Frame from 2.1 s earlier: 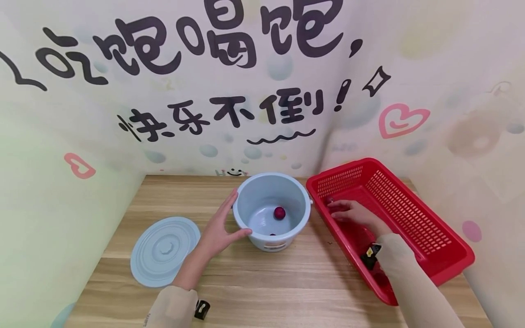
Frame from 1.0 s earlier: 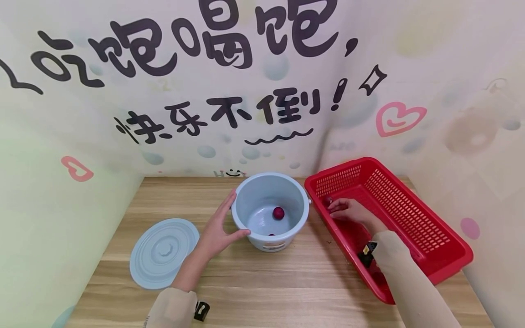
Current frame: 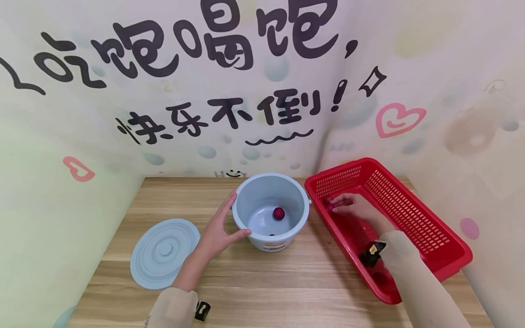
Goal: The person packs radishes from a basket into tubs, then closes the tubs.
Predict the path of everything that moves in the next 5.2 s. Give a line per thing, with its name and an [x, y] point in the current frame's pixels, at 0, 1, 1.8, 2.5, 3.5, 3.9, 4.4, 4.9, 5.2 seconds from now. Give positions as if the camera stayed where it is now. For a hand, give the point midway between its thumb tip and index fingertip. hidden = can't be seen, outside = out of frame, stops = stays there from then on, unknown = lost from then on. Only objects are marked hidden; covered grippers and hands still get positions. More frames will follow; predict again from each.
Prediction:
small red radish: [332, 207] [330, 200] [321, 200] [309, 201] [255, 227] stops
right hand: [331, 205] [333, 198] [323, 197] [311, 198] [304, 198] [310, 196] [317, 194] [325, 194] [330, 194]

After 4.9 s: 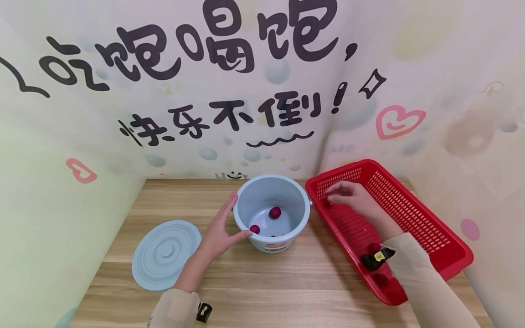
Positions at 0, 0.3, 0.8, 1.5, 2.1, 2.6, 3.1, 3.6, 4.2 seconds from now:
right hand: [326, 195] [331, 195] [335, 199] [336, 200] [335, 199] [332, 200] stops

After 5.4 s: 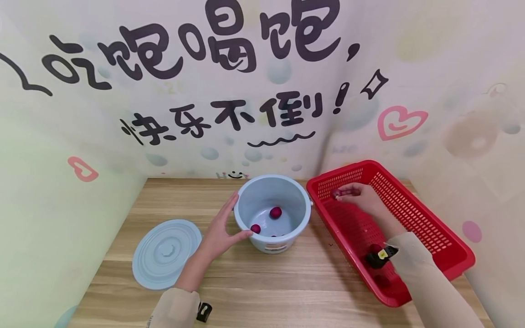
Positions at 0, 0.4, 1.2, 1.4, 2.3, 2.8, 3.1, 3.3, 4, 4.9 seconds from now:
small red radish: [336, 193] [330, 190] [287, 227] stops
right hand: [337, 194] [329, 190] [310, 195] [314, 196] [344, 214] [359, 231] [366, 243] [370, 251] [378, 270] [376, 280]

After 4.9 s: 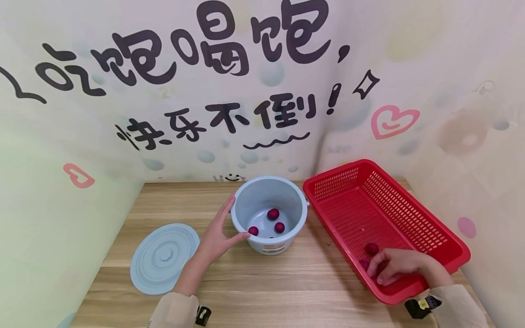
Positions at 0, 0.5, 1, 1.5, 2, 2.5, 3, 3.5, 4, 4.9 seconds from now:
small red radish: [376, 276] [372, 274] [368, 265] [363, 255] [360, 251] [351, 244] [339, 234] [327, 224] [317, 217] [305, 207]
right hand: [373, 278] [373, 276] [368, 262] [364, 252] [361, 248] [352, 242] [339, 233] [326, 223] [317, 217] [305, 205]

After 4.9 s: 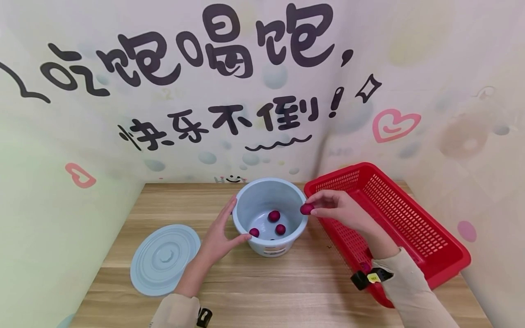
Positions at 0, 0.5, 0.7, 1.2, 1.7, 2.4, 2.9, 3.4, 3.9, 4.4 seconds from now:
small red radish: [307, 209] [298, 214] [252, 225] stops
right hand: [307, 207] [303, 206] [305, 207] [319, 207] [339, 208] [352, 214] [356, 229] [360, 251] [360, 268] [359, 261]

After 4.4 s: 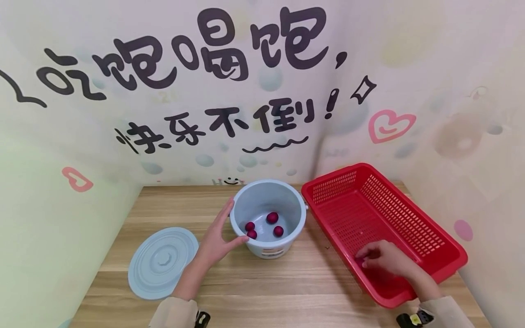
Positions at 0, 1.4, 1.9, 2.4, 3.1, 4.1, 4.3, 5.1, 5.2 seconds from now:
small red radish: [360, 261] [329, 221] [303, 214] [288, 216] [286, 225] stops
right hand: [357, 261] [329, 218] [305, 212] [292, 212] [313, 212] [355, 227] [361, 231] [363, 248] [364, 251]

